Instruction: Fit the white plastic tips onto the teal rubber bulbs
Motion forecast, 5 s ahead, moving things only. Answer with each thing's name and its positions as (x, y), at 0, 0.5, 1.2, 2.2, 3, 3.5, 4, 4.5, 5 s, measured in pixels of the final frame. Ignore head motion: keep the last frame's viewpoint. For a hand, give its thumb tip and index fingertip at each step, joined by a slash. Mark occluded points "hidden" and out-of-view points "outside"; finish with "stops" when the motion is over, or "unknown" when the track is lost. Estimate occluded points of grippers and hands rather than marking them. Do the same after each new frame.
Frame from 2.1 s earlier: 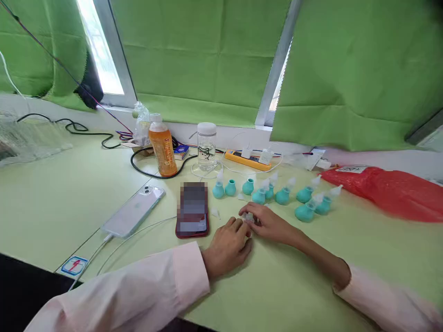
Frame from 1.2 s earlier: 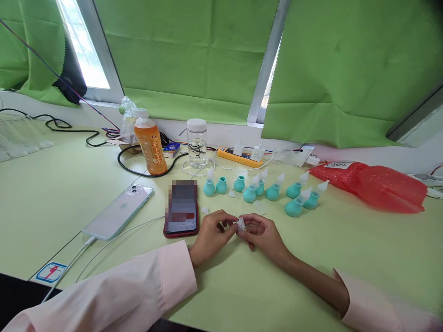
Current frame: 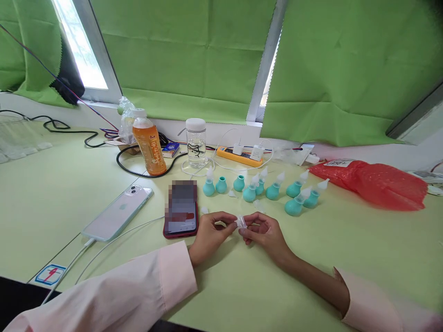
teal rubber bulb: (221, 186) (221, 186) (221, 186) (230, 191) (259, 232) (260, 232) (261, 233) (259, 233) (259, 237)
clear plastic connector tube: (241, 223) (241, 223) (236, 227) (233, 219) (239, 224) (242, 227) (242, 230) (241, 233) (245, 240)
left hand: (239, 225)/(239, 222) (242, 226)/(241, 215) (243, 227)/(240, 229) (237, 221)/(235, 207) (240, 222)/(235, 217) (241, 225)/(238, 216) (246, 231)/(240, 223) (246, 239)/(243, 232) (247, 249)/(252, 244)
right hand: (241, 234)/(244, 223) (244, 234)/(246, 227) (254, 214)/(250, 207) (231, 193)/(233, 189) (251, 232)/(247, 223) (253, 230)/(247, 225) (254, 230)/(249, 225) (252, 238)/(246, 234) (255, 251)/(249, 241)

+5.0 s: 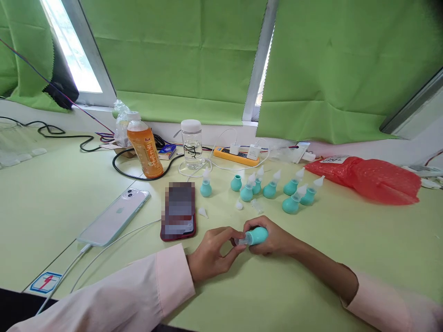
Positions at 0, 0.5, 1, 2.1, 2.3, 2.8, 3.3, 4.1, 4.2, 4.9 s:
teal rubber bulb: (258, 236) (230, 224) (225, 231) (230, 245) (233, 246) (232, 246) (235, 205) (226, 195) stops
clear plastic connector tube: (243, 240) (225, 218) (233, 223) (241, 241) (241, 242) (241, 241) (244, 191) (227, 187) stops
clear plastic connector tube: (257, 206) (257, 206) (257, 206) (257, 206) (257, 206) (257, 206) (257, 206) (257, 206) (257, 206) (237, 233)
white plastic cone tip: (239, 206) (239, 206) hidden hidden hidden (248, 239) (252, 182) (229, 180) stops
left hand: (245, 249)/(250, 244) (231, 224)/(229, 217) (238, 226)/(238, 225) (246, 247)/(246, 242) (245, 248)/(243, 245) (245, 248)/(245, 240) (233, 230)/(230, 199) (214, 220)/(216, 223) (218, 221)/(221, 223) (240, 236)/(241, 226)
right hand: (253, 251)/(247, 241) (250, 225)/(239, 206) (244, 220)/(241, 210) unknown

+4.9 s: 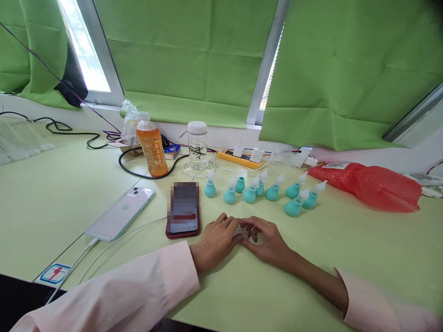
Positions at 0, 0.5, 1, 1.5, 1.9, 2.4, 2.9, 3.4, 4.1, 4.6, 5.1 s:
right hand: (245, 239)/(241, 226) (257, 213)/(256, 208) (253, 219)/(250, 218) (248, 231)/(240, 228) (247, 234)/(240, 230) (249, 237)/(242, 234) (248, 238)/(241, 232) (248, 239)/(238, 237) (248, 227)/(239, 221) (256, 176)/(253, 167) (243, 181)/(240, 176)

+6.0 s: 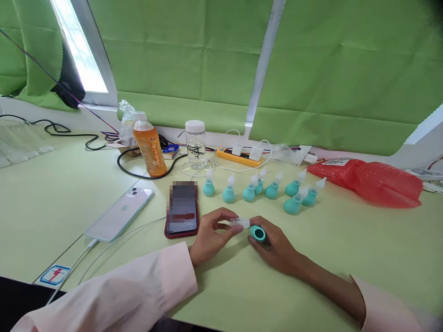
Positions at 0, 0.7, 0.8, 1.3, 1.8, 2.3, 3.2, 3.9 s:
teal rubber bulb: (258, 233) (256, 231) (257, 234) (256, 241) (264, 252) (262, 236) stops
clear plastic connector tube: (240, 223) (240, 229) (240, 231) (238, 240) (250, 252) (243, 231) (249, 231) (249, 233)
white plastic cone tip: (236, 218) (236, 218) (236, 218) (236, 218) (236, 218) (236, 218) (239, 231) (242, 233)
left hand: (242, 228)/(237, 222) (248, 235)/(248, 230) (247, 236)/(247, 232) (244, 245)/(245, 238) (245, 258)/(252, 254) (244, 240)/(248, 215) (244, 239)/(244, 229) (247, 240)/(246, 231)
right hand: (252, 237)/(246, 227) (260, 232)/(255, 231) (261, 233)/(257, 232) (261, 242)/(257, 242) (271, 265)/(266, 264) (254, 251)/(259, 248) (262, 234)/(254, 233) (262, 236)/(256, 237)

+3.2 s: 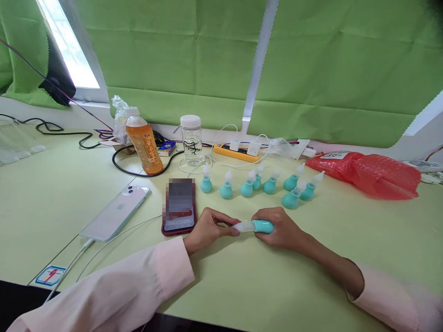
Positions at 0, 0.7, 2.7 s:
teal rubber bulb: (263, 226) (263, 229) (265, 238)
clear plastic connector tube: (248, 226) (248, 228) (272, 233)
white plastic cone tip: (238, 227) (241, 228) (278, 230)

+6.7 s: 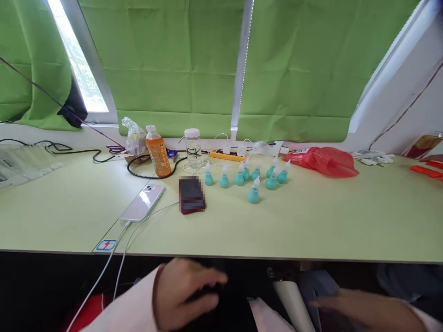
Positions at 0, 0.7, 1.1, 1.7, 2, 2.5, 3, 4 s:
teal rubber bulb: (253, 196) (240, 185) (239, 190) (243, 196) (243, 197) (246, 198) stops
clear plastic connector tube: (255, 187) hidden hidden (241, 184) stops
white plastic cone tip: (257, 182) (240, 178) (241, 179) (241, 179) stops
left hand: (216, 287)/(224, 272) (244, 181)/(240, 184) (238, 180)/(235, 180) (244, 183)/(239, 187) (245, 186)/(240, 190) (244, 183)/(244, 187) (243, 182)/(245, 185) (241, 183)/(241, 182)

